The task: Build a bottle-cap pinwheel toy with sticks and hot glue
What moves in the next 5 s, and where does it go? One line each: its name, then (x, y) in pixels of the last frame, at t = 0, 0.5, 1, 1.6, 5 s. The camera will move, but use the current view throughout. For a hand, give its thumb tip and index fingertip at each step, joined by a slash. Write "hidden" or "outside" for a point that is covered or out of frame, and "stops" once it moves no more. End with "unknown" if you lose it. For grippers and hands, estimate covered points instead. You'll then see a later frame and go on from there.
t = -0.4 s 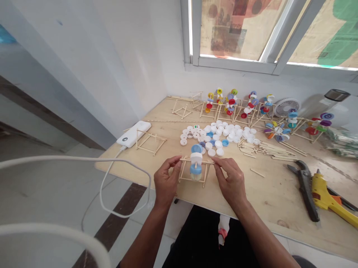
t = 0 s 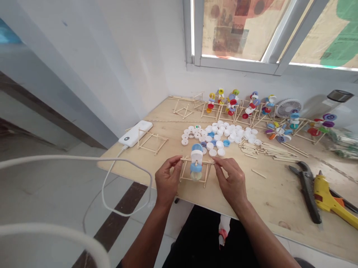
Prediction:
left hand: (181, 163)/(180, 157) (180, 164)/(179, 158) (180, 174)/(179, 166) (184, 175)/(187, 167) (188, 110)/(187, 107)
right hand: (218, 164)/(211, 159) (219, 169)/(214, 160) (219, 183)/(213, 174) (223, 199)/(218, 190) unknown

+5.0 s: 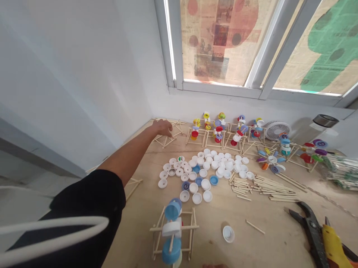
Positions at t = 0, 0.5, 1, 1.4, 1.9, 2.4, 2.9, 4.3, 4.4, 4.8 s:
wooden stick stand frame: (167, 135) (167, 132) (153, 140) (147, 139) (122, 168) (65, 250) (96, 221) (97, 208) (96, 209) (102, 199)
wooden stick stand frame: hidden hidden (159, 132) (144, 128) (76, 170) outside (55, 242) hidden hidden outside
left hand: (172, 138)/(171, 133) (168, 132)/(166, 130) (154, 131)/(154, 132) (143, 125)/(142, 128) (90, 164)/(97, 164) (17, 263)/(33, 259) (82, 222)/(87, 229) (83, 214)/(75, 200) (84, 215)/(76, 200) (88, 235)/(83, 222)

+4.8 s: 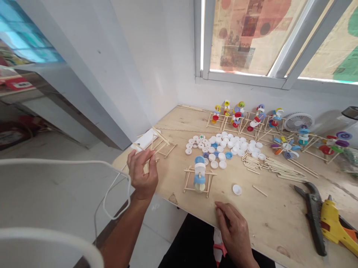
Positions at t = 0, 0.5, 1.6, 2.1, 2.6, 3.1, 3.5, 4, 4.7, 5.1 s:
wooden stick stand frame: (156, 145) (165, 165) (166, 177) (166, 177) (166, 177) (166, 171) (166, 166) (167, 169) (165, 162) (164, 162)
wooden stick stand frame: (145, 161) (145, 161) (145, 161) (150, 156) (151, 153) stops
left hand: (153, 159)/(151, 151) (160, 188)/(161, 182) (142, 180)/(127, 171) (147, 163)/(135, 154) (147, 182)/(144, 174) unknown

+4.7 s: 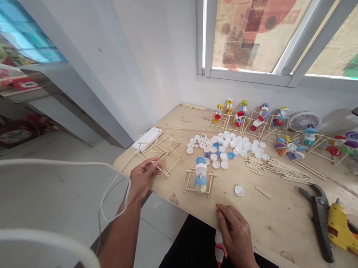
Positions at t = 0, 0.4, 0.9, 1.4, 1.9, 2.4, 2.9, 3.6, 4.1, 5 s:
left hand: (160, 163)/(159, 161) (160, 163)/(158, 160) (150, 153)/(149, 148) (169, 159)/(170, 154) (186, 183)/(185, 177) (188, 183)/(189, 186) stops
right hand: (221, 215)/(215, 208) (221, 215)/(215, 209) (221, 215)/(215, 207) (222, 214)/(215, 208) (222, 214)/(215, 208) (217, 204)/(215, 192) (214, 202)/(212, 191) (213, 200)/(209, 190) (213, 199)/(209, 192) (213, 199)/(207, 194)

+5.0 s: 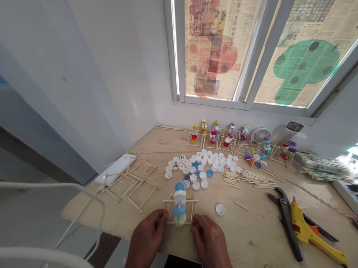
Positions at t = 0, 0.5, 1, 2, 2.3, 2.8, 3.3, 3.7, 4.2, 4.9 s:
blue and white bottle-cap pinwheel on a stick stand: (180, 205) (179, 208) (183, 207) (184, 208) (184, 206) (185, 205) (186, 199) (183, 182) (179, 168) (177, 147)
left hand: (167, 215)/(168, 218) (167, 216)/(168, 222) (170, 217)/(171, 221) (170, 217)/(173, 219) (171, 214)/(174, 213) (172, 213)/(174, 213) (174, 205)/(175, 207) (173, 190)/(176, 189) (170, 173)/(172, 174) (169, 155)/(171, 157)
right hand: (195, 227)/(190, 222) (196, 227)/(190, 224) (198, 228)/(194, 225) (198, 227)/(194, 226) (198, 225)/(195, 223) (199, 225)/(195, 223) (201, 220)/(197, 217) (200, 209)/(196, 201) (195, 192)/(191, 182) (191, 168)/(188, 159)

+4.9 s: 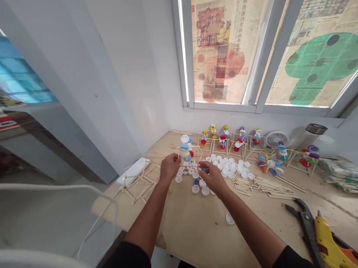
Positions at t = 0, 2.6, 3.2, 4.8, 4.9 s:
blue and white bottle-cap pinwheel on a stick stand: (187, 151) (184, 140) (187, 135) (195, 131) (196, 131)
left hand: (180, 160)/(181, 162) (180, 145)/(177, 145) (183, 141)/(180, 140) (191, 135)/(189, 134) (192, 135)/(189, 134)
right hand: (200, 172)/(197, 164) (193, 153)/(191, 147) (200, 171)/(194, 166) (209, 174)/(204, 171) (210, 174)/(205, 171)

